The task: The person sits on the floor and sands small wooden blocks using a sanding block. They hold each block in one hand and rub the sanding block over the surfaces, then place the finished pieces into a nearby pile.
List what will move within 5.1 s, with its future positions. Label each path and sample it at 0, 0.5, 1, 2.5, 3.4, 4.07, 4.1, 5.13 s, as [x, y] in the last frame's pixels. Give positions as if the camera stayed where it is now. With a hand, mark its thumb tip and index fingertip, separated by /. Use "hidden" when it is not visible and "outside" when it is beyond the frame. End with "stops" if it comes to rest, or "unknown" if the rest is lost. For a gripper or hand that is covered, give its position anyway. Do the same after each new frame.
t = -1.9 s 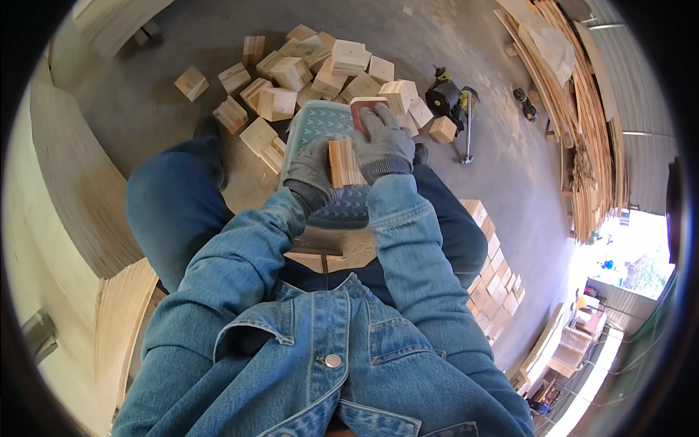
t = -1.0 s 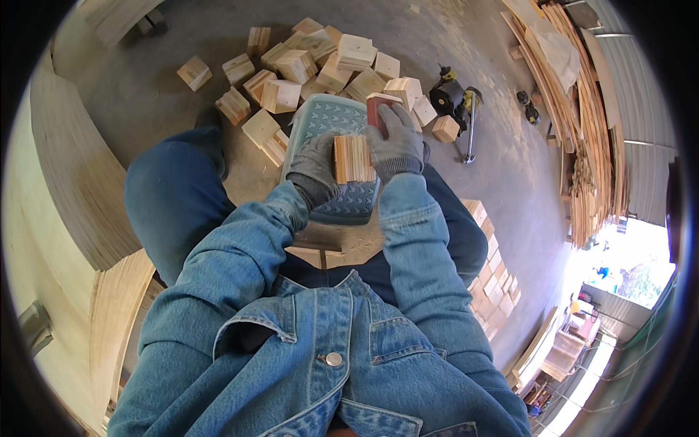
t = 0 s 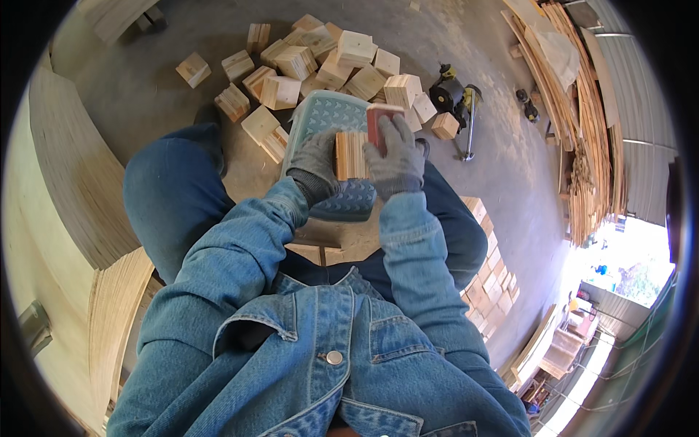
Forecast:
layered wooden block: [353, 155] [349, 157] [344, 156] [349, 157] [349, 155] [349, 140] [348, 145] [343, 146]
red sanding block: [383, 126] [374, 154] [370, 158] [369, 110] [390, 182] [385, 162] [383, 167] [372, 134]
left hand: [342, 170]/[337, 135] [346, 173]/[342, 135] [351, 174]/[342, 133] [344, 169]/[339, 134] [346, 187]/[328, 129] [342, 176]/[326, 146] [340, 176]/[324, 149] [347, 168]/[341, 124]
right hand: [370, 146]/[384, 120] [362, 177]/[372, 147] [355, 183]/[366, 150] [358, 131]/[369, 105] [382, 191]/[398, 169] [372, 184]/[389, 158] [372, 187]/[388, 161] [360, 158]/[374, 130]

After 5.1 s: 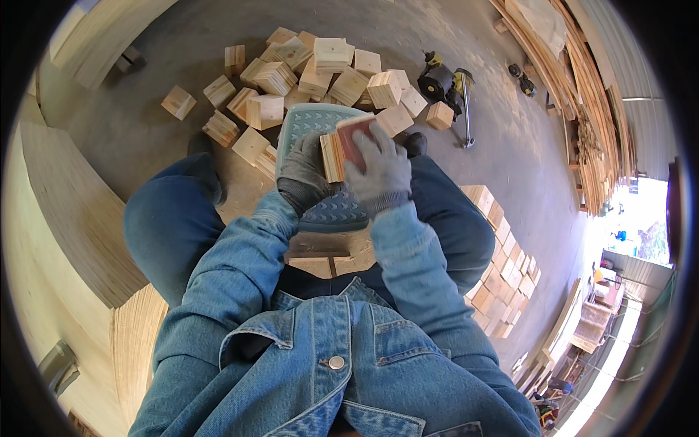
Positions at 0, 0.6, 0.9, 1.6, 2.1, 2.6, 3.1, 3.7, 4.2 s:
layered wooden block: [333, 157] [355, 165] [350, 167] [356, 164] [353, 159] [351, 162] [358, 156] [343, 164] [355, 150]
red sanding block: [358, 141] [373, 197] [374, 139] [388, 189] [387, 200] [377, 161] [365, 194] [356, 145] [352, 180]
left hand: [341, 178]/[328, 135] [349, 190]/[340, 146] [346, 192]/[335, 143] [349, 189]/[336, 142] [345, 181]/[333, 139] [344, 181]/[332, 139] [350, 182]/[338, 142] [351, 179]/[339, 140] [346, 176]/[335, 141]
right hand: [350, 167]/[360, 136] [363, 226]/[374, 195] [368, 154]/[380, 128] [386, 191]/[394, 170] [387, 201]/[392, 181] [371, 161]/[385, 138] [357, 224]/[364, 192] [346, 171]/[355, 141] [349, 213]/[349, 179]

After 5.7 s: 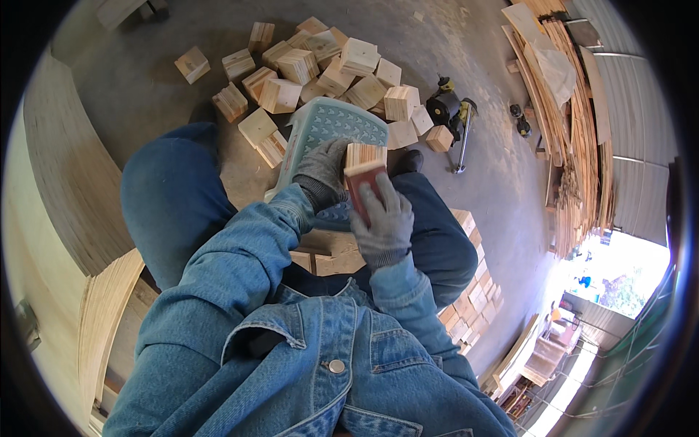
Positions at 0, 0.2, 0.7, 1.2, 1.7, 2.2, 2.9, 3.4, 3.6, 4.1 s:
layered wooden block: [366, 155] [365, 163] [344, 169] [350, 164] [346, 166] [360, 161] [360, 164] [364, 163] [352, 167] [355, 168]
red sanding block: [367, 188] [369, 206] [362, 161] [373, 165] [368, 151] [377, 187] [384, 124] [372, 199] [379, 161] [383, 175]
right hand: [355, 215]/[362, 187] [357, 234]/[364, 206] [355, 190]/[365, 161] [357, 189]/[373, 158] [357, 173]/[369, 143] [361, 212]/[377, 183] [373, 140]/[388, 115] [361, 226]/[372, 198] [369, 183]/[382, 155] [368, 200]/[383, 171]

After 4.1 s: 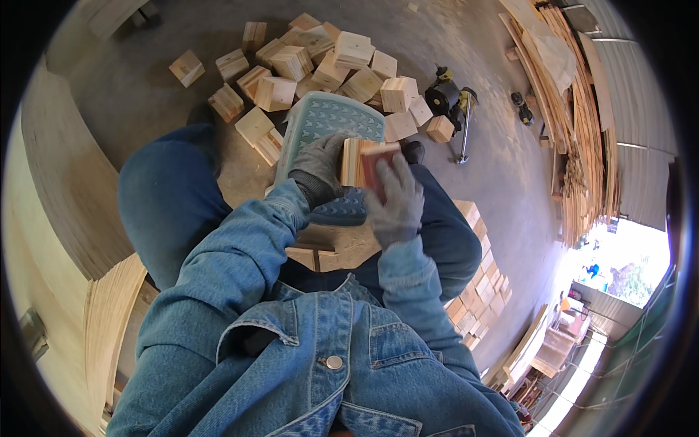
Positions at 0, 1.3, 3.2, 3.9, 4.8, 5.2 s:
red sanding block: [381, 168] [387, 180] [386, 184] [376, 147] [360, 145] [360, 190]
left hand: [349, 178]/[346, 136] [349, 182]/[334, 147] [345, 195]/[335, 132] [353, 181]/[346, 142] stops
right hand: [367, 194]/[381, 164] [378, 186]/[396, 163] [370, 210]/[391, 183] [364, 170]/[378, 142] [349, 171]/[361, 141] [351, 219]/[358, 189]

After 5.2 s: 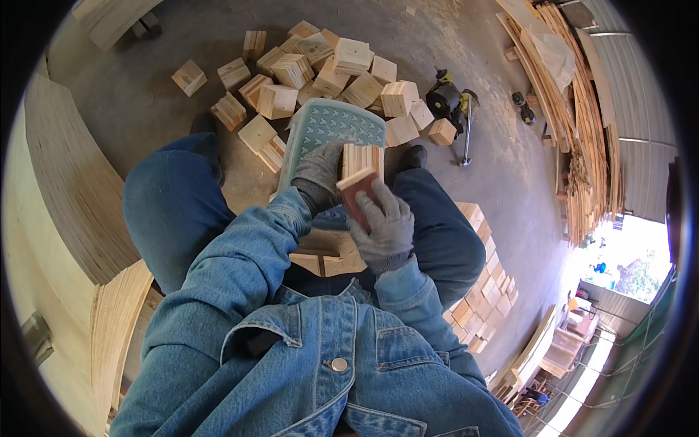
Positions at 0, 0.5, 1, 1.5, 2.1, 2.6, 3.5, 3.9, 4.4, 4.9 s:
layered wooden block: [363, 160] [347, 169] [347, 159] [364, 158] [355, 170] [363, 163] [363, 165] stops
red sanding block: [362, 194] [365, 151] [362, 168] [366, 192] [372, 120] [360, 202] [375, 198] [392, 119] [389, 137] [403, 182]
right hand: [353, 223]/[359, 193] [354, 176]/[365, 147] [357, 193]/[364, 166] [356, 219]/[365, 189] [360, 141]/[372, 117] [352, 231]/[358, 202] [365, 225]/[376, 196] [382, 138]/[397, 115] [379, 159]/[391, 133] [390, 204]/[403, 178]

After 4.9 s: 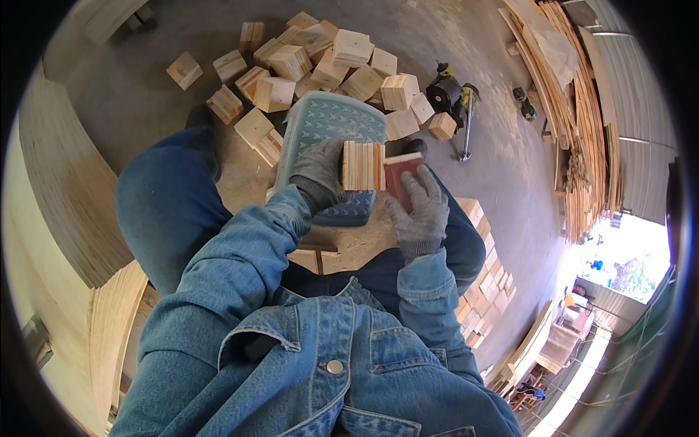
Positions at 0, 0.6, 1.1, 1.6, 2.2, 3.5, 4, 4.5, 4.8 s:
red sanding block: [404, 179] [392, 170] [389, 176] [388, 161] [404, 140] [398, 164] [388, 175] [395, 186] [395, 191]
left hand: [352, 186]/[346, 144] [350, 187]/[349, 143] [350, 183]/[347, 144] [353, 184]/[348, 145] [349, 182]/[344, 142] [351, 186]/[345, 142] [357, 201]/[342, 149] [347, 192]/[334, 156] [350, 192]/[332, 146]
right hand: [391, 201]/[404, 175] [383, 194]/[396, 167] [377, 201]/[389, 172] [379, 181]/[392, 153] [390, 158]/[406, 135] [391, 169]/[408, 151] [381, 178]/[397, 157] [388, 191]/[404, 170] [387, 197]/[403, 175]

